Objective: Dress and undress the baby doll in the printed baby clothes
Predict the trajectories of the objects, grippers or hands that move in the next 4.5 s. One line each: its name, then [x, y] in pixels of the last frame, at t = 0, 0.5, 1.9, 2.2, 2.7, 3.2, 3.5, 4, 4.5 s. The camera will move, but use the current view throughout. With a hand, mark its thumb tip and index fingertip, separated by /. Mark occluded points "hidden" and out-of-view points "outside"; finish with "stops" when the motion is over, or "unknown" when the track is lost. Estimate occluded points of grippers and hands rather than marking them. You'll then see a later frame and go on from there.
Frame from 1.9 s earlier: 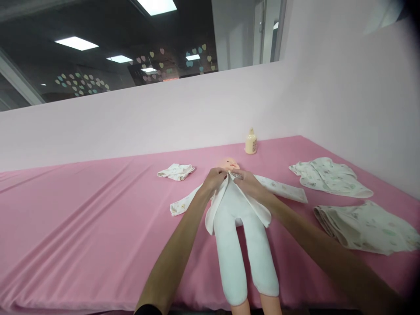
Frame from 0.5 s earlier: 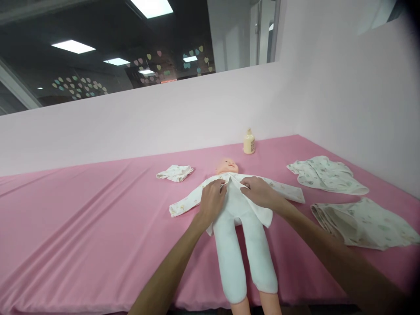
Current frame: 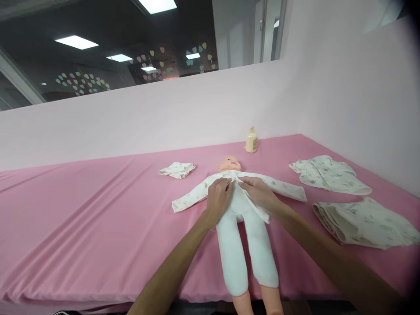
left hand: [231, 183]/[234, 187] [230, 183]/[231, 192] [229, 179]/[228, 187] [229, 179]/[229, 187] [224, 193]/[217, 199] [226, 190]/[224, 196] [235, 194]/[234, 202] stops
right hand: [239, 183]/[238, 190] [237, 189]/[229, 182] [238, 196]/[231, 181] [239, 196]/[229, 180] [247, 197]/[245, 200] [246, 196]/[245, 205] [245, 195]/[242, 204] [244, 200]/[235, 193] [241, 207]/[234, 190]

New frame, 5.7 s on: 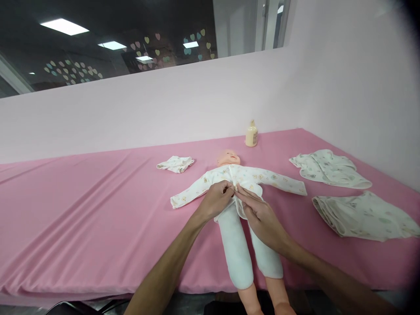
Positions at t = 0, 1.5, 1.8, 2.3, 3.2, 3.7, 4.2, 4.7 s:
baby doll: [239, 211] [239, 211] [239, 211] [238, 208] [230, 203] stops
printed baby pants: [176, 164] [176, 164] [176, 164] [176, 164] [174, 162] [171, 156] [91, 300] hidden
left hand: [235, 187]/[232, 196] [230, 221]/[238, 219] [219, 223]/[220, 213] [211, 206]/[216, 202] [182, 171]/[181, 170] [164, 150]/[161, 155] unknown
right hand: [246, 204]/[233, 188] [270, 214]/[263, 208] [272, 222]/[263, 207] [261, 208]/[257, 203] [260, 211]/[255, 204] [263, 206]/[259, 201] unknown

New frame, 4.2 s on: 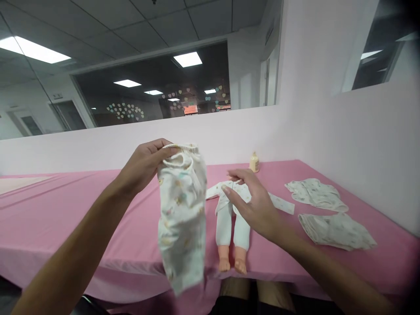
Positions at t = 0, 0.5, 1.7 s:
printed baby pants: [182, 213] [253, 244] [241, 207]
left hand: [178, 152]/[176, 156] [221, 215]/[224, 210] [248, 179]/[248, 171]
right hand: [228, 190]/[229, 175] [246, 183]/[243, 188] [247, 189]/[249, 185]

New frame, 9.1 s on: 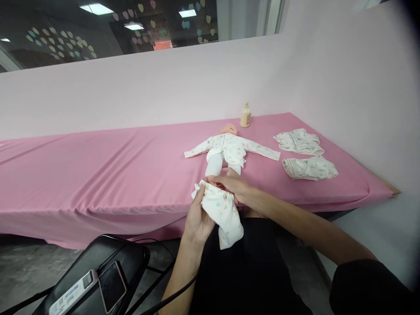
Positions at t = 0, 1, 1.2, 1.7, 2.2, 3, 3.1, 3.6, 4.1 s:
printed baby pants: [220, 211] [220, 209] [220, 209] [220, 207] [218, 207] [217, 201] [218, 201] [217, 200] [223, 191]
left hand: [206, 184]/[213, 178] [205, 174]/[216, 170] [206, 174]/[217, 170] [215, 176]/[223, 173] [216, 179]/[221, 179] [204, 184]/[206, 186] [202, 181]/[204, 184] [203, 181]/[199, 179] [213, 192]/[206, 174]

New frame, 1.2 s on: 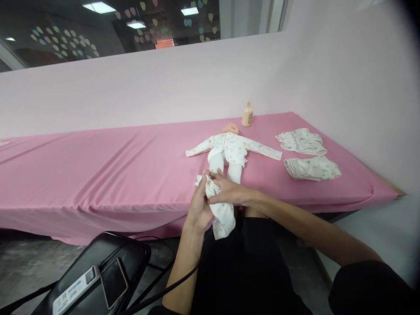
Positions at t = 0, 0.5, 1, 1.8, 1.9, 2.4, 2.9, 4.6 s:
printed baby pants: [220, 208] [220, 207] [219, 206] [218, 200] [219, 200] [218, 200] [224, 191] [239, 189]
left hand: [207, 174]/[218, 170] [216, 176]/[224, 172] [217, 179]/[223, 179] [205, 184]/[207, 186] [204, 180]/[205, 184] [204, 180]/[200, 179] [214, 192]/[208, 174] [224, 162]/[227, 155]
right hand: [209, 203]/[201, 182] [215, 187]/[217, 185] [218, 185]/[219, 183] [221, 178]/[216, 166] [220, 178]/[217, 167] [226, 193]/[222, 180] [211, 167]/[208, 153] [262, 186]/[259, 192]

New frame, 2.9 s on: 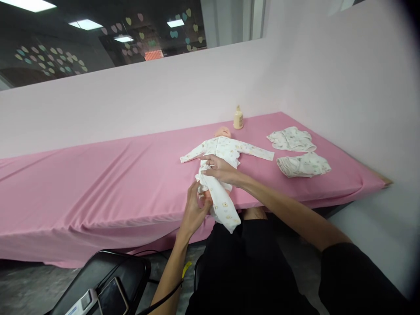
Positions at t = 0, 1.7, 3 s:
printed baby pants: [218, 196] [233, 193] [236, 171]
left hand: [209, 198]/[201, 180] [216, 167]/[219, 160] unknown
right hand: [203, 173]/[199, 160] [255, 188]/[253, 194] [199, 177]/[198, 181]

